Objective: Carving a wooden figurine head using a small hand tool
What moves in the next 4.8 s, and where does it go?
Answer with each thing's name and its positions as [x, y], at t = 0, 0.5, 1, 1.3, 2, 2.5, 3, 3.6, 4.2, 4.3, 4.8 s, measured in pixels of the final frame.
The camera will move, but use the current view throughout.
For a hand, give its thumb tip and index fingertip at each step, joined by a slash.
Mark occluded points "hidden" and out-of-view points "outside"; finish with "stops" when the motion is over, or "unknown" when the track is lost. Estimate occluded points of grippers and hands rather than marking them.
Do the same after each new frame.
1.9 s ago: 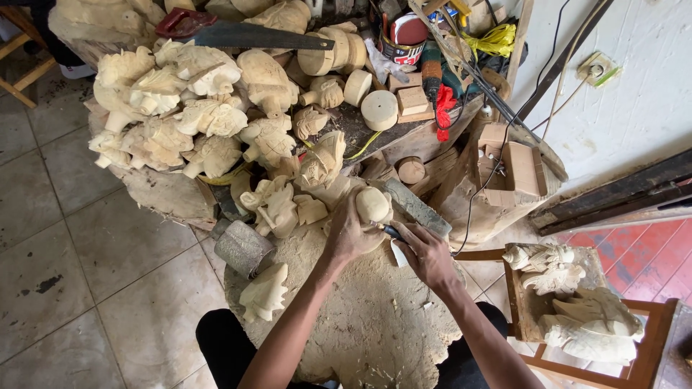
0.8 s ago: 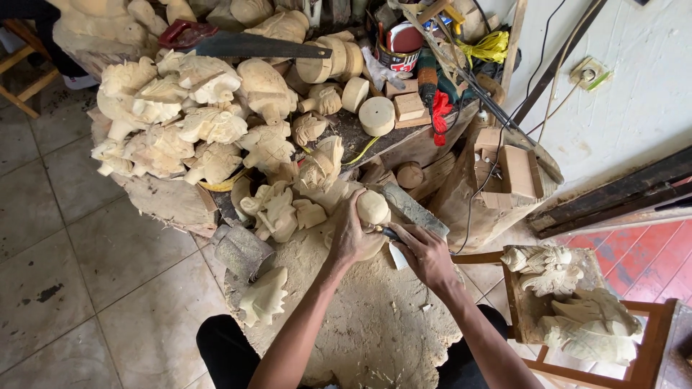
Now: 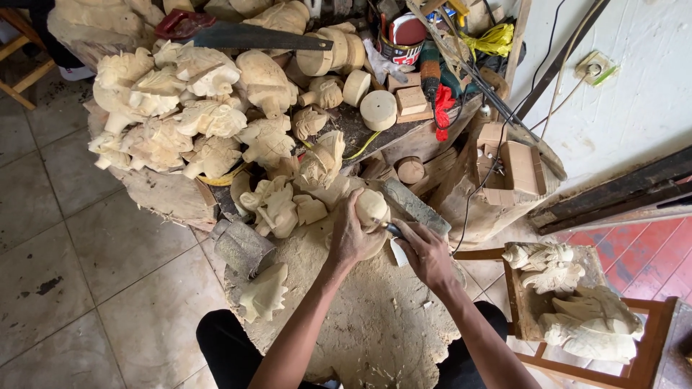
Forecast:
pale wooden figurine block with rounded knob: [370, 218] [371, 213] [365, 219] [365, 218] [365, 218] [363, 215] [363, 218] [359, 234] stops
small corded rotary carving tool: [397, 232] [399, 222] [396, 221] [397, 221] [393, 227] [390, 232] [400, 223] [401, 224] [390, 218] [387, 217] [398, 217]
left hand: [385, 225]/[362, 187] [382, 218]/[363, 179] [377, 230]/[359, 185] [375, 229]/[357, 184] [375, 227]/[357, 181] [376, 224]/[356, 175] [378, 218]/[354, 170] [369, 230]/[349, 182] [370, 230]/[348, 177] [371, 231]/[348, 178] [373, 228]/[353, 185]
right hand: [398, 237]/[395, 219] [399, 232]/[398, 213] [394, 232]/[393, 213] [393, 234]/[393, 215] [390, 235]/[390, 215] [389, 239]/[388, 220] [399, 234]/[397, 215] [407, 234]/[400, 219] [396, 225]/[389, 218] [394, 224]/[389, 219] [402, 227]/[396, 213]

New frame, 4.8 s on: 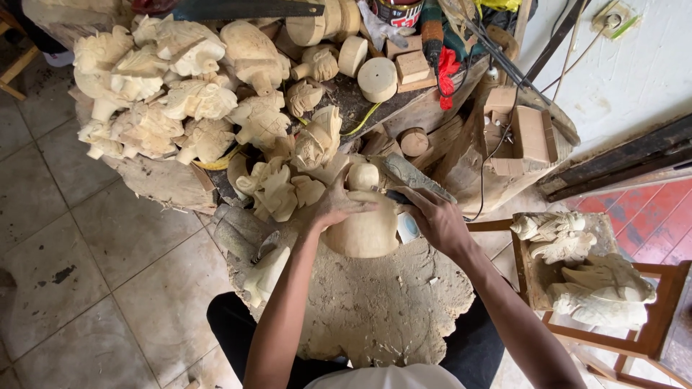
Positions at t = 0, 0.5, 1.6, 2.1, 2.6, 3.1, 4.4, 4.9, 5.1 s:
pale wooden figurine block with rounded knob: [363, 214] [371, 210] [370, 208] [376, 209] [376, 206] stops
small corded rotary carving tool: [400, 198] [404, 208] [395, 196] [397, 198] [397, 196] [397, 190] [390, 191] stops
left hand: [374, 209]/[352, 165] [374, 199]/[352, 175] [379, 239]/[356, 178] [398, 225]/[364, 177] [396, 222]/[363, 176] [389, 239]/[360, 176] [388, 236]/[354, 177] stops

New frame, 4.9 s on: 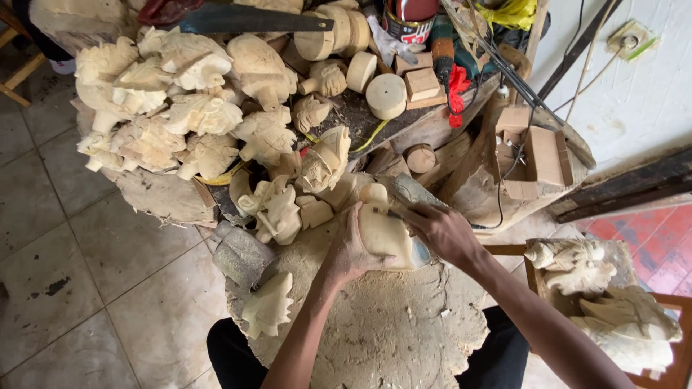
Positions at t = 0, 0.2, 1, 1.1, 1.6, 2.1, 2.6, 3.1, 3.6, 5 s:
small corded rotary carving tool: [399, 215] [398, 215] [400, 228] [396, 238] [399, 247] [401, 243] [397, 245] [382, 232] [383, 226] [392, 222]
left hand: [397, 261]/[362, 197] [396, 263]/[362, 200] [389, 265]/[362, 199] [388, 260]/[365, 200] [389, 266]/[363, 198] [391, 271]/[361, 194] [376, 273]/[359, 198] stops
right hand: [412, 226]/[406, 219] [409, 228]/[405, 223] [412, 236]/[406, 233] [410, 243]/[402, 240] [412, 253]/[399, 246] [412, 251]/[398, 244] [406, 245]/[393, 240] [392, 232]/[381, 228] [391, 228]/[382, 224] [400, 233]/[392, 227]

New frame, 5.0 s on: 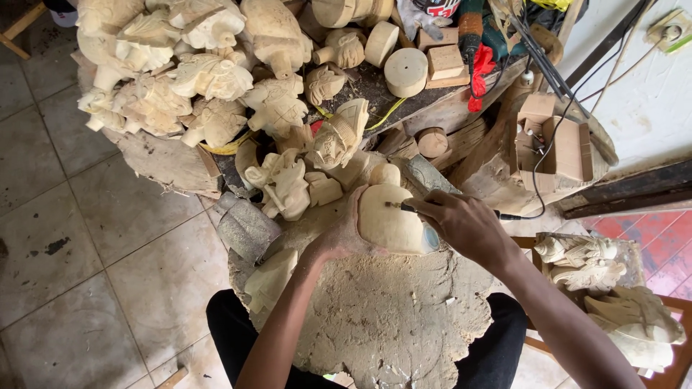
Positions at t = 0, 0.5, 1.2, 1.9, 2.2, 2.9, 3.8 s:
small corded rotary carving tool: [412, 207] [417, 208] [421, 224] [413, 209] [414, 217] [423, 236] [428, 236]
left hand: [391, 261]/[373, 185] [389, 257]/[372, 183] [387, 254]/[371, 181] [392, 259]/[373, 181] [393, 257]/[374, 181] [390, 244]/[367, 178] [395, 252]/[370, 186]
right hand: [420, 220]/[410, 213] [425, 218]/[417, 209] [431, 230]/[421, 220] [421, 215]/[414, 211] [424, 224]/[416, 220] [432, 246]/[422, 231] [435, 246]/[425, 230]

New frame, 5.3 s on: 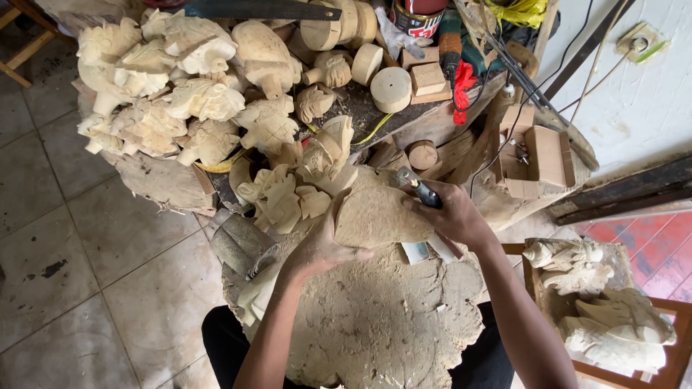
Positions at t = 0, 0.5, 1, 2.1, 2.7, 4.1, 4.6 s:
pale wooden figurine block with rounded knob: [379, 215] [383, 207] [376, 204] [379, 206] [378, 204] [383, 203] [388, 203]
small corded rotary carving tool: [426, 193] [425, 188] [405, 203] [396, 190] [393, 196] [408, 202] [414, 196]
left hand: [383, 260]/[355, 186] [382, 238]/[361, 171] [374, 237]/[354, 174] [382, 238]/[359, 170] [382, 239]/[357, 176] [387, 229]/[362, 168] [386, 229]/[368, 170]
right hand: [405, 211]/[408, 203] [404, 199]/[406, 186] [415, 212]/[411, 200] [404, 200]/[401, 192] [403, 202]/[399, 194] [412, 205]/[410, 199] [422, 204]/[420, 198]

